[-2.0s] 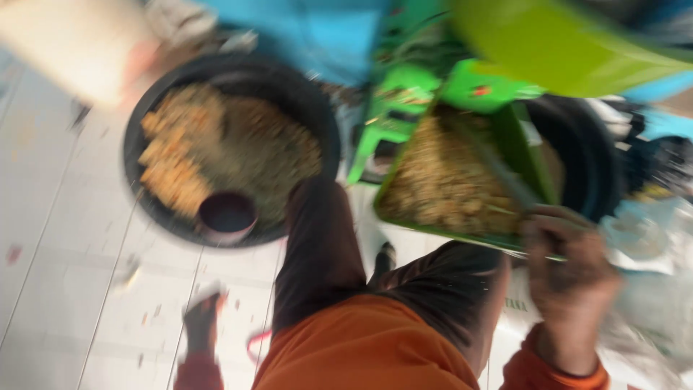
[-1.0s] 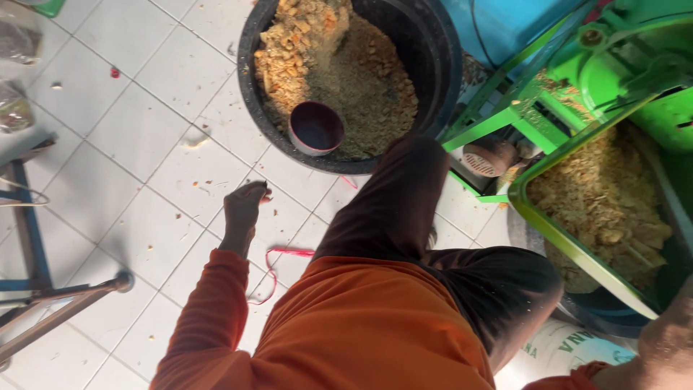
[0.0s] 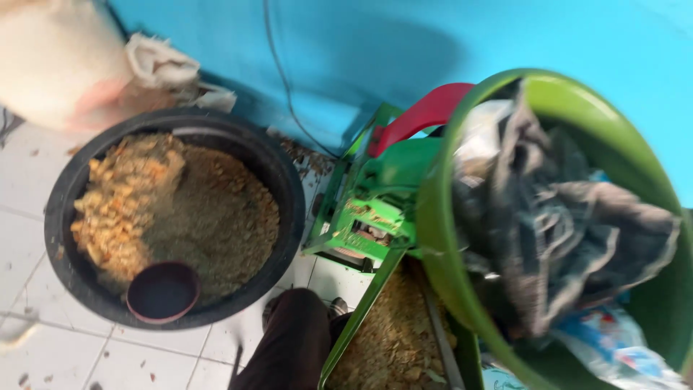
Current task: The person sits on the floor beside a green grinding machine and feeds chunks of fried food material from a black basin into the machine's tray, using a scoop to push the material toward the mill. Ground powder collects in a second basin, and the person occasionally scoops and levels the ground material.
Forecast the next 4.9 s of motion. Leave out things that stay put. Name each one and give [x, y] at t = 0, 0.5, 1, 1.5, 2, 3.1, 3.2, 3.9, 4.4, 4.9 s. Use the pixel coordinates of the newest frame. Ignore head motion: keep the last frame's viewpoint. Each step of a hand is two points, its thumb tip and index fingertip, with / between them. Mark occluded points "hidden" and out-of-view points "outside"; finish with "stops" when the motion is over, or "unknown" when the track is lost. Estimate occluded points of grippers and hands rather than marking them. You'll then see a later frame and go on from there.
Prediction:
wooden spatula: [461, 331] [449, 349] [431, 389] outside [445, 371] [418, 361] [421, 361] outside outside outside
left hand: [254, 350]/[255, 350] [238, 324]/[240, 324] outside/[368, 380] [389, 371]/[376, 334] [370, 340]/[377, 323] [377, 351]/[369, 338] [375, 351]/[370, 336] [385, 370]/[385, 349] [386, 346]/[389, 326] [380, 343]/[375, 333]

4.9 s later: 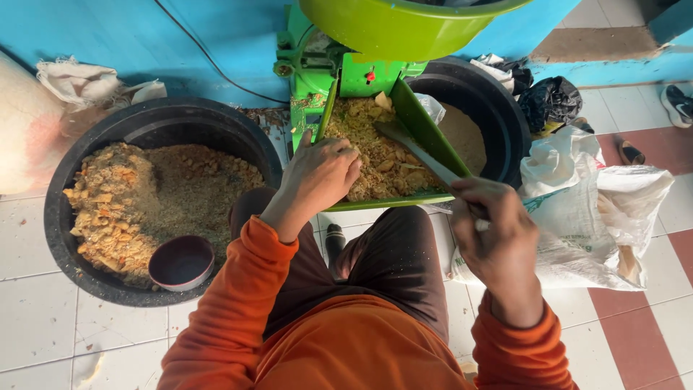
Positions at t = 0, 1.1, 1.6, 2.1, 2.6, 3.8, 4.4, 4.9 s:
wooden spatula: [431, 164] [402, 144] [394, 142] [381, 150] [458, 162] [408, 139] [420, 139] [420, 143]
left hand: [355, 163]/[351, 163] [354, 164]/[345, 169] [355, 165]/[346, 170] [354, 164]/[343, 170] [361, 158]/[348, 155] [336, 102]/[327, 105] [353, 93]/[319, 95] [348, 77]/[326, 68]
right hand: [458, 195]/[472, 194] [416, 182]/[424, 177] [407, 178]/[416, 174] [398, 187]/[407, 182] [521, 201]/[539, 200] [422, 177]/[431, 172] stops

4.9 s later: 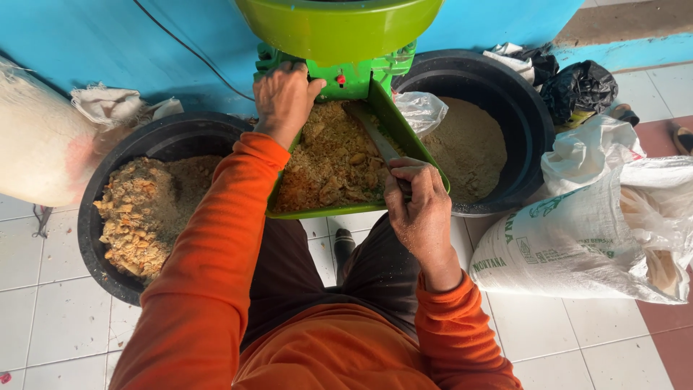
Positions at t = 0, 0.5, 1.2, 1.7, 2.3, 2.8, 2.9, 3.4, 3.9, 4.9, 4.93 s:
wooden spatula: [381, 143] [378, 142] [371, 140] [354, 155] [361, 149] [334, 143] [356, 146] [362, 150] [401, 159] [362, 141] [362, 139]
left hand: [325, 81]/[303, 74] [307, 72]/[307, 71] [180, 249]/[183, 241] [196, 387]/[186, 375] [207, 219]/[200, 203] [334, 160]/[324, 158] [332, 152]/[321, 149] [311, 141]/[321, 142] [325, 123]/[337, 126] [317, 167]/[322, 160] [317, 168]/[322, 161]
right hand: [390, 179]/[399, 176] [389, 180]/[398, 177] [399, 170]/[406, 167] [390, 177]/[399, 174] [398, 174]/[406, 172] [362, 185]/[364, 179] [393, 184]/[397, 177] [393, 187]/[397, 182] [449, 204]/[457, 200] [384, 181]/[385, 176] [385, 182]/[386, 177]

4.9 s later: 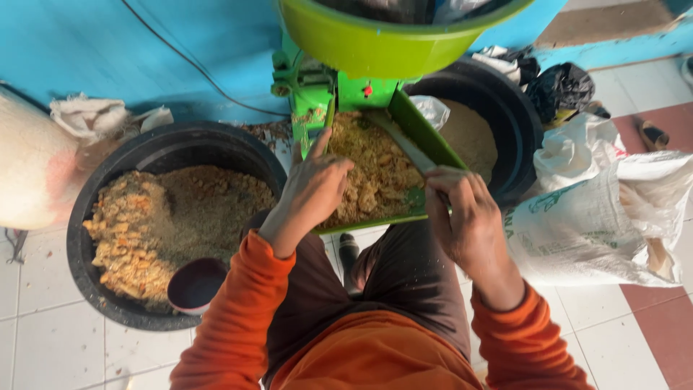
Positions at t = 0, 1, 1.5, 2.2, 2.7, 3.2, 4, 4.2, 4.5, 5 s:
wooden spatula: [409, 148] [405, 156] [391, 155] [388, 152] [407, 151] [394, 160] [412, 156] [419, 180] [400, 178] [380, 158]
left hand: [344, 176]/[348, 169] [340, 180]/[339, 175] [338, 180]/[339, 171] [340, 179]/[338, 174] [339, 179]/[337, 174] [337, 179]/[338, 172] [339, 178]/[339, 171] [337, 179]/[336, 177] [338, 178]/[334, 180] [338, 181]/[334, 183]
right hand: [433, 190]/[438, 185] [427, 200]/[431, 194] [402, 198]/[405, 190] [397, 189]/[400, 175] [426, 190]/[427, 181] [414, 201]/[414, 190] [439, 190]/[441, 184] [470, 208]/[476, 202] [424, 214]/[426, 208] [395, 201]/[397, 191]

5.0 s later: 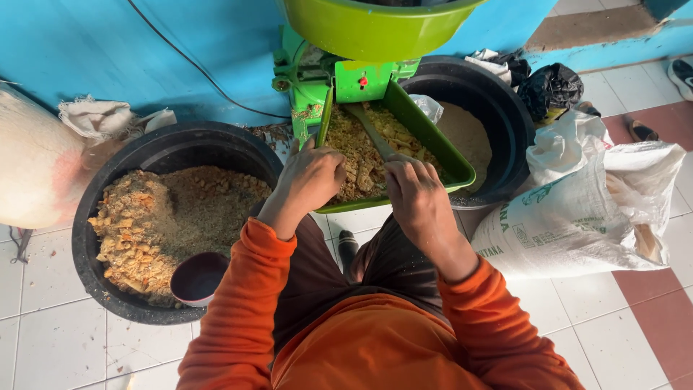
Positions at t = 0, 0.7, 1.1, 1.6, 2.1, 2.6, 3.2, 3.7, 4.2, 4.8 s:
wooden spatula: [377, 140] [394, 132] [409, 162] [375, 141] [410, 140] [392, 133] [383, 151] [411, 132] [434, 137] [459, 154]
left hand: [338, 168]/[334, 171] [341, 169]/[343, 160] [339, 167]/[341, 160] [341, 166]/[343, 162] [339, 167]/[342, 162] [342, 169]/[343, 162] [339, 167]/[339, 162] [348, 168]/[343, 165] [370, 149]/[361, 153] [349, 129]/[350, 132]
right hand: [392, 181]/[394, 171] [406, 161]/[406, 151] [451, 187]/[456, 179] [390, 180]/[392, 171] [437, 172]/[437, 165] [406, 164]/[406, 156] [409, 182]/[410, 173] [443, 161]/[444, 154] [469, 163]/[470, 155] [496, 192]/[500, 179]

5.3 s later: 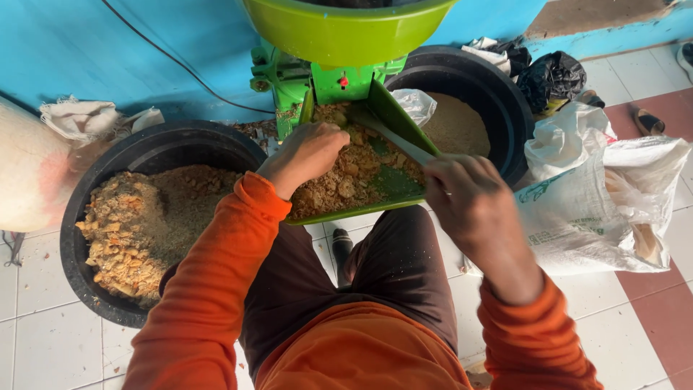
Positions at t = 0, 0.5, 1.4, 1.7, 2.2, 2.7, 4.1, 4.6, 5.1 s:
wooden spatula: [403, 144] [443, 177] [422, 171] [394, 149] [366, 145] [476, 171] [397, 143] [443, 178] [458, 192]
left hand: [329, 143]/[338, 146] [343, 108]/[347, 113] [342, 115]/[363, 104] [325, 159]/[329, 153] [332, 161]/[322, 159] [352, 177]/[351, 165] [333, 149]/[332, 150] [351, 130]/[354, 128] [373, 148]/[382, 148]
right hand: [428, 176]/[427, 167] [490, 231]/[495, 217] [456, 219]/[462, 207] [415, 190]/[414, 180] [383, 181]/[383, 171] [555, 206]/[554, 183] [426, 172]/[425, 165] [479, 219]/[487, 204] [493, 242]/[502, 226]

